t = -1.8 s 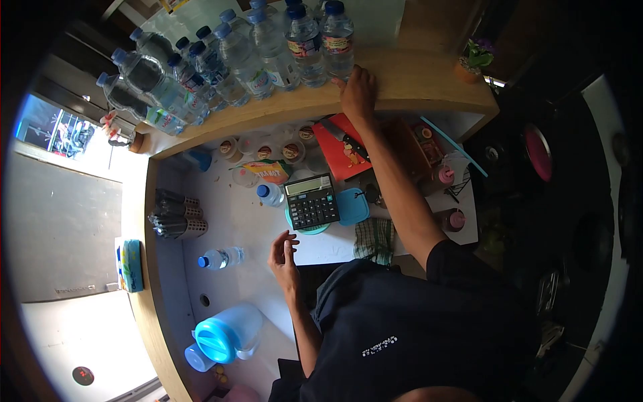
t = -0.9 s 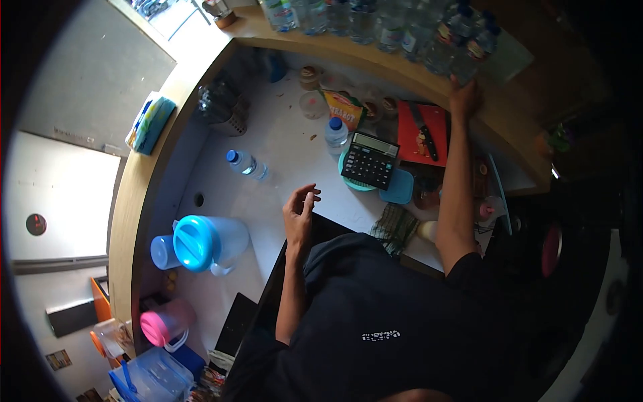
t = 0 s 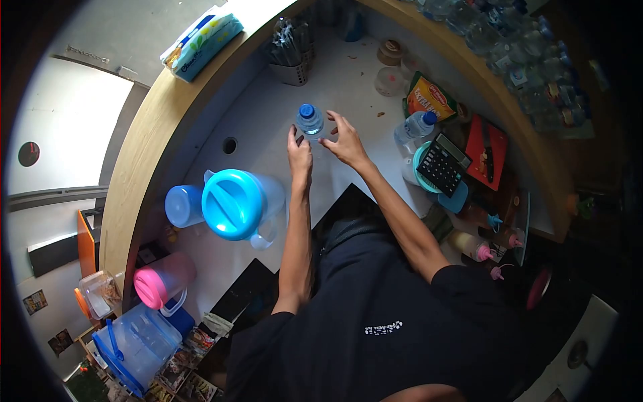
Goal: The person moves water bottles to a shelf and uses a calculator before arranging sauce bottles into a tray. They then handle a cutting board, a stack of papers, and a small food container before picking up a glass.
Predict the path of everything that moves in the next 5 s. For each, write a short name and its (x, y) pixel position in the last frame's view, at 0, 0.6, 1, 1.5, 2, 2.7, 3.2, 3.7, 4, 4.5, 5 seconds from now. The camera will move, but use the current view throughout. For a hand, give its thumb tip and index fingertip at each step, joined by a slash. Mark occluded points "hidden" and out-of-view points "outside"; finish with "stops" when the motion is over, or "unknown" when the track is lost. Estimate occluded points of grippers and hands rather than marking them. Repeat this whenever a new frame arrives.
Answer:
small Aqua water bottle with blue cap: (310, 122) (336, 122) (519, 131) (581, 169) (565, 140) (565, 119) (558, 122) (565, 120) (580, 126) stops
small clear water bottle with blue cap: (415, 129) (415, 129) (415, 129) (415, 129) (415, 129) (415, 129) (415, 129) (415, 129) (415, 129) (418, 125) (443, 125)
left hand: (304, 139)/(292, 125) (335, 139)/(319, 117) (500, 156)/(495, 109) (572, 190)/(573, 157) (548, 196)/(544, 186) (441, 203)/(440, 192) (436, 210)/(436, 199) (405, 194)/(407, 183) (381, 162)/(385, 157) (385, 133)/(386, 134) (433, 156)/(424, 112)
right hand: (321, 139)/(329, 112) (335, 136)/(346, 113) (500, 139)/(530, 125) (570, 166)/(579, 170) (542, 152)/(556, 155) (547, 127)/(558, 134) (546, 126)/(557, 130) (547, 131)/(548, 132) (531, 147)/(529, 139) (423, 121)/(436, 110) (449, 126)/(464, 122)

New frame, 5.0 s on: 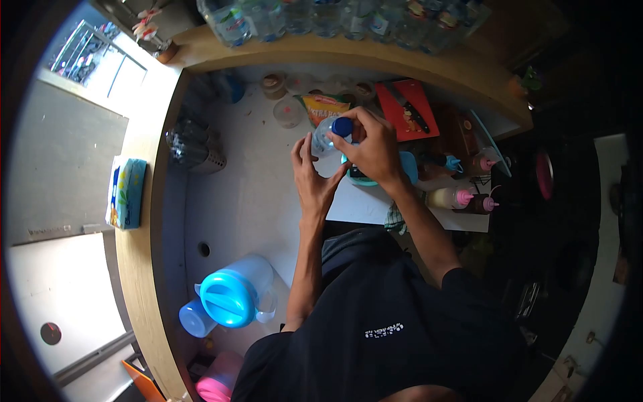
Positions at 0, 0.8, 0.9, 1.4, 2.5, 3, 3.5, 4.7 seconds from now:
small clear water bottle with blue cap: (331, 136) (482, 96) (485, 71) (470, 39) (461, 38) stops
left hand: (345, 164)/(310, 135) (496, 127)/(479, 96) (503, 102)/(482, 76) (485, 62)/(463, 38) (395, 188)/(392, 181) (368, 204)/(365, 197) (371, 201)/(370, 193) (412, 188)/(408, 187)
right hand: (330, 136)/(342, 121) (452, 128)/(470, 100) (459, 105)/(478, 84) (452, 75)/(466, 61) (445, 60)/(458, 65) (468, 82)/(474, 78) (395, 81)/(394, 68) (450, 203)/(443, 201)

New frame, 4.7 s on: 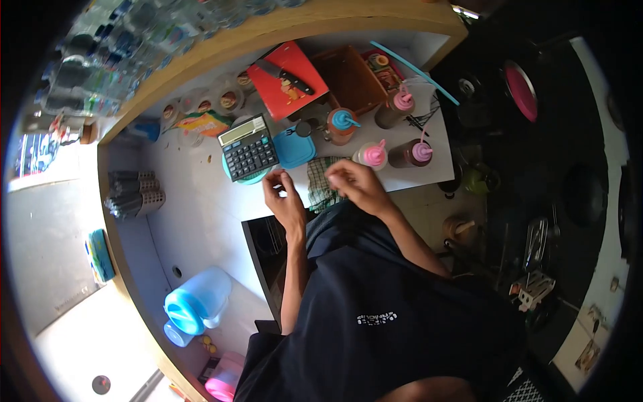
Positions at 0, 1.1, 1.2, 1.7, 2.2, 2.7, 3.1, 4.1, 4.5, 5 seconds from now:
black calculator: (248, 148) (223, 148) (219, 136) outside outside outside outside outside stops
pitcher with bright blue lid: (197, 303) (197, 303) (197, 303) (197, 303) (197, 303) (197, 303) (197, 303) (197, 303) (191, 300) (164, 289)
left hand: (285, 173)/(283, 173) (213, 180)/(215, 169) (205, 167)/(209, 155) (322, 15)/(325, 12) outside outside (362, 9)/(350, 3) (218, 336)/(220, 326) (206, 338)/(206, 320) (177, 327)/(178, 305)
right hand: (332, 178)/(328, 176) (263, 164)/(262, 139) (265, 159)/(265, 127) (400, 21)/(397, 10) (394, 2)/outside (386, 1)/outside outside (236, 277)/(231, 263) (210, 333)/(193, 305) (174, 316)/(160, 293)

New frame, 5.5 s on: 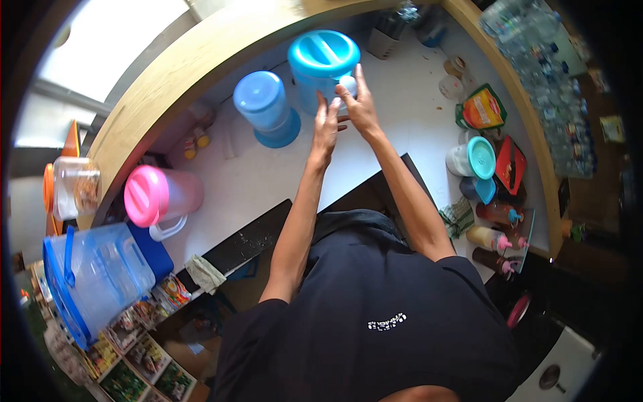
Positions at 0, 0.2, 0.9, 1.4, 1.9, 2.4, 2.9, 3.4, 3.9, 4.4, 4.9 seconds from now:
round container with teal lid: (474, 158) (474, 158) (474, 158) (478, 158) (437, 141) (322, 144) (301, 138) (293, 147) stops
square container with blue lid: (480, 189) (480, 189) (480, 189) (480, 189) (480, 189) (480, 189) (480, 189) (480, 189) (478, 187) (479, 172) (386, 130)
left hand: (336, 100)/(317, 94) (341, 120)/(335, 113) (442, 157)/(440, 158) (468, 160)/(458, 149) (438, 160)/(425, 156) (327, 166)/(316, 165) (302, 161)/(292, 161) (369, 161)/(370, 164) (477, 184)/(469, 179) (476, 184)/(469, 163) (395, 145)/(374, 132)
right hand: (336, 86)/(356, 67) (352, 102)/(374, 88) (469, 187)/(466, 185) (480, 172)/(478, 173) (452, 154)/(448, 148) (346, 149)/(344, 135) (325, 146)/(328, 127) (434, 163)/(429, 163) (486, 197)/(477, 199) (486, 186)/(477, 181) (401, 142)/(394, 140)

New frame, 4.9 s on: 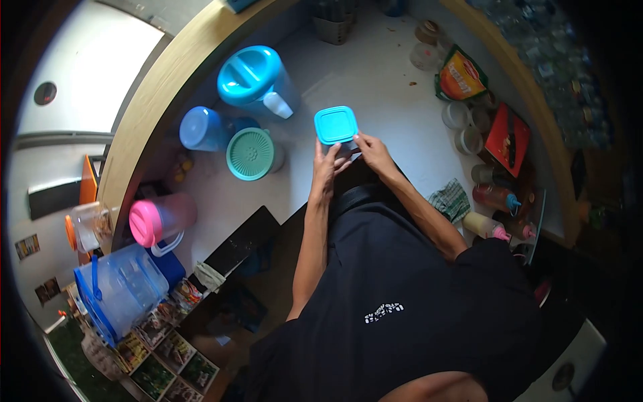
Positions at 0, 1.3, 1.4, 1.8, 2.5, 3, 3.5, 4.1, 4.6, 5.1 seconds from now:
square container with blue lid: (337, 127) (271, 140) stops
orange sauce bottle with blue cap: (496, 198) (496, 198) (496, 198) (496, 198) (496, 198) (500, 201) (492, 204) (508, 217) (531, 229) (545, 205)
left hand: (340, 144)/(323, 132) (299, 173)/(308, 170) (299, 175)/(309, 173) (346, 169)/(352, 169) (490, 221)/(491, 201) (509, 219)/(517, 199) (503, 225)/(506, 203) (514, 240)/(522, 211) (534, 250)/(546, 223) (526, 222)/(530, 215)
right hand: (354, 136)/(351, 134) (338, 149)/(337, 150) (368, 153)/(364, 152) (436, 204)/(430, 201) (484, 228)/(499, 233) (486, 228)/(502, 232) (488, 231)/(502, 234) (502, 244)/(525, 245) (525, 239)/(549, 233) (543, 215)/(559, 207)

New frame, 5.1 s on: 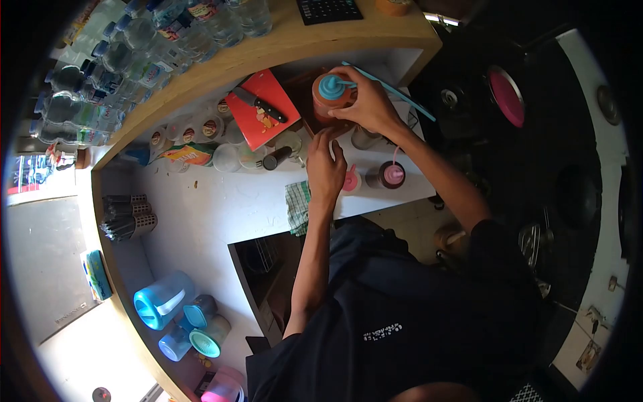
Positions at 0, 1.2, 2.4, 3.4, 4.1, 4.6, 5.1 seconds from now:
orange sauce bottle with blue cap: (332, 94) (310, 92) stops
brown sauce bottle with pink cap: (366, 137) (366, 137) (383, 144) (338, 100) stops
white sauce bottle with pink cap: (350, 181) (350, 181) (350, 181) (346, 183) (344, 181) (326, 123) (326, 124)
brown rectangular tray: (310, 106) (333, 124) (342, 121) stops
left hand: (335, 142)/(333, 128) (325, 155)/(331, 142) (360, 199)/(338, 169) (358, 195)/(341, 171) (357, 189)/(336, 167) (346, 133)/(315, 113) (343, 128)/(318, 115)
right hand: (334, 110)/(333, 74) (314, 105)/(308, 77) (389, 160)/(381, 127) (338, 113)/(341, 83) (398, 150)/(393, 150) (402, 162)/(396, 160) (383, 192)/(389, 160)

